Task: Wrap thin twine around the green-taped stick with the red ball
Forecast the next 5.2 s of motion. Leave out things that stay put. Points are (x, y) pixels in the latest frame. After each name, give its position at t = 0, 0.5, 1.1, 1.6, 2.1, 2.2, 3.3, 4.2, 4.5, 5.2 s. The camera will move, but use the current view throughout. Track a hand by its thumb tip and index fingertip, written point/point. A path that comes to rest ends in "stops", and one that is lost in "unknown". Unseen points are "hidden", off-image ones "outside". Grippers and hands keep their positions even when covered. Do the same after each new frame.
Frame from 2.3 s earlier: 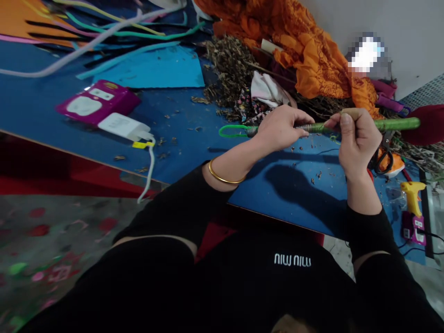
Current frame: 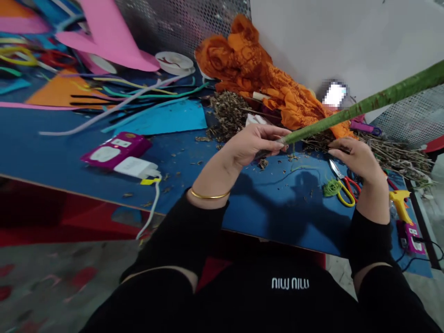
green-wrapped stick with red ball: (336, 118) (333, 120) (331, 137) (327, 142) (330, 134) (331, 140) (339, 142) stops
left hand: (283, 150)/(292, 138) (290, 151)/(295, 139) (298, 155)/(301, 149) (297, 159)/(298, 154) (300, 154)/(301, 147) (299, 156)/(301, 149) (286, 132)/(283, 149) (299, 151)/(295, 155) (301, 155)/(296, 156) (301, 156)/(298, 157)
right hand: (326, 151)/(327, 149) (306, 146)/(303, 157) (299, 148)/(300, 163) (292, 155)/(295, 166) (316, 130)/(315, 155) (312, 132)/(315, 155) (312, 135)/(317, 157) stops

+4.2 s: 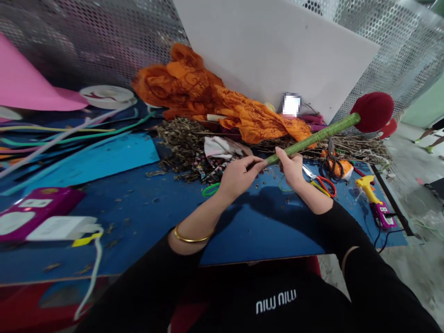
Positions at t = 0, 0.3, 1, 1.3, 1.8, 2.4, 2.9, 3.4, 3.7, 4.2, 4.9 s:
green-wrapped stick with red ball: (302, 145) (301, 144) (300, 144) (300, 145) (301, 144) (302, 144) (299, 143) (288, 134) (287, 133) (288, 134) (294, 144)
small bundle of thin green twine: hidden hidden hidden hidden hidden (302, 195) (301, 196) (283, 184) (306, 189) (304, 187) (296, 196)
left hand: (264, 162)/(264, 166) (268, 165)/(265, 167) (268, 167)/(267, 168) (262, 160)/(262, 163) (266, 163)/(263, 163) (267, 163)/(256, 165) (267, 166)/(265, 170) (268, 159)/(261, 165) (264, 160)/(266, 159) (263, 160)/(268, 159) (262, 162)/(265, 156)
right hand: (273, 143)/(285, 163) (273, 144)/(285, 163) (274, 143)/(286, 162) (273, 143)/(286, 161) (275, 142)/(287, 161) (278, 140)/(289, 158) (273, 142)/(286, 161) (271, 150)/(280, 164) (269, 152)/(279, 166) (266, 155)/(276, 169) (268, 154)/(269, 164)

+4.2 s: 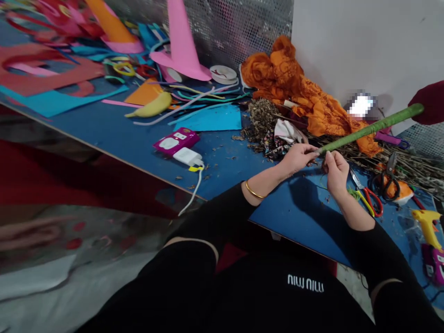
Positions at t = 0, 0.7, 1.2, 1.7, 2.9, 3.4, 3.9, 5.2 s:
green-wrapped stick with red ball: (352, 137) (354, 148) (358, 160) (356, 169) (345, 154) (325, 150) (350, 139) (358, 128)
small bundle of thin green twine: (353, 194) (346, 199) (347, 198) (347, 198) (352, 197) (419, 182) (411, 173) (369, 183)
left hand: (318, 155)/(323, 155) (317, 156)/(320, 151) (318, 162)/(318, 158) (318, 166)/(318, 162) (314, 155)/(320, 148) (296, 144)/(304, 138) (303, 144)/(309, 137) (318, 153)/(321, 146)
right hand: (328, 151)/(328, 166) (336, 150)/(329, 160) (330, 151)/(322, 159) (330, 146)/(325, 152) (367, 147)/(370, 155) outside (418, 143)/(416, 146) (317, 166)/(319, 177)

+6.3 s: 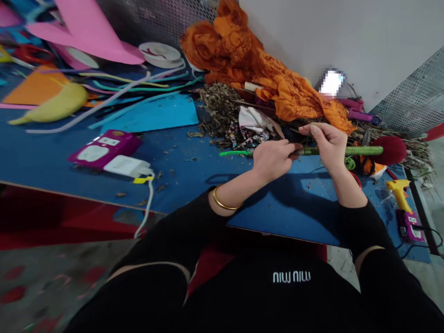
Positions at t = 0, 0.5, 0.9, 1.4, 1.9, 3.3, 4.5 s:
green-wrapped stick with red ball: (325, 151) (326, 155) (318, 146) (307, 139) (328, 121) (329, 124) (325, 154)
small bundle of thin green twine: (349, 164) (351, 166) (348, 162) (382, 175) hidden (293, 181) (306, 173)
left hand: (293, 154)/(299, 148) (299, 154)/(309, 149) (291, 146)/(299, 141) (272, 140)/(278, 131) (275, 138)/(281, 128) (289, 143)/(292, 135) (298, 151)/(306, 147)
right hand: (310, 125)/(302, 130) (308, 124)/(305, 131) (331, 130)/(331, 141) (419, 124)/(423, 122) unknown

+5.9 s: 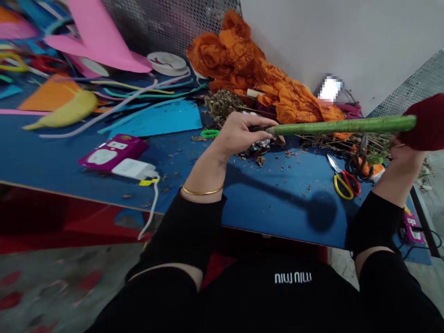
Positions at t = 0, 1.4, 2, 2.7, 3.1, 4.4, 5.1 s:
green-wrapped stick with red ball: (323, 128) (331, 126) (335, 142) (330, 151) (317, 149) (319, 137) (335, 114)
small bundle of thin green twine: hidden hidden (306, 179) (307, 178) (306, 178) (369, 156) (322, 178)
left hand: (272, 136)/(279, 129) (291, 145)/(293, 138) (298, 150)/(295, 144) (292, 152)/(298, 147) (292, 149)/(298, 144) (268, 143)/(274, 137) (286, 140)/(290, 131)
right hand: (409, 112)/(411, 125) (288, 159)/(294, 172) (305, 133)/(299, 144) (304, 132)/(298, 142) (321, 124)/(320, 136) (385, 110)/(379, 129) (294, 142)/(292, 138)

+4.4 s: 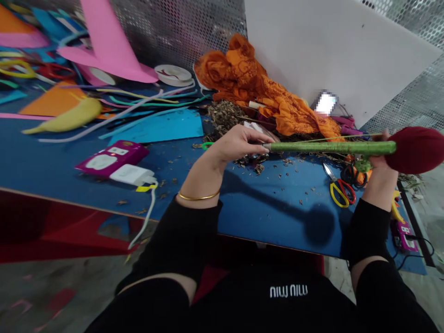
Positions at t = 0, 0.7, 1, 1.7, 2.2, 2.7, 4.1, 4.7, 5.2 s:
green-wrapped stick with red ball: (316, 147) (330, 127) (327, 122) (327, 131) (327, 141) (325, 153) (316, 157) (302, 145) (330, 135)
small bundle of thin green twine: (363, 166) (318, 186) (304, 189) (322, 181) (320, 181) (319, 185) (323, 181) (381, 166) (363, 160)
left hand: (268, 152)/(273, 146) (284, 150)/(289, 141) (285, 148)/(289, 140) (288, 152)/(291, 146) (287, 156)/(291, 150) (290, 161)/(292, 155) (288, 158)/(294, 152) (270, 146)/(276, 139) (274, 148)/(280, 139)
right hand: (375, 124)/(371, 141) (293, 152)/(290, 148) (294, 157)/(293, 167) (295, 161)/(289, 170) (282, 169)/(288, 181) (304, 146)/(300, 154) (327, 134)/(327, 147) (396, 133)/(398, 132) (376, 126)/(380, 140)

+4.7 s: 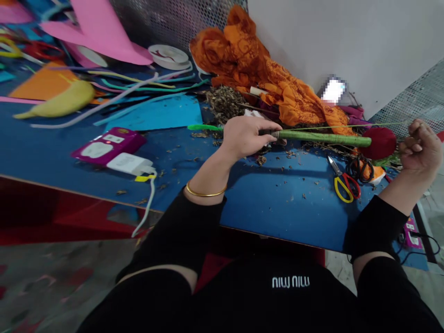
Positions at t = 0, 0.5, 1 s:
green-wrapped stick with red ball: (307, 136) (339, 126) (342, 113)
small bundle of thin green twine: (390, 162) (371, 155) (325, 181)
left hand: (273, 136)/(279, 129) (277, 138)/(284, 129) (288, 140)/(292, 132)
right hand: (411, 126)/(414, 125) (390, 117)/(393, 133) (296, 142)/(297, 132)

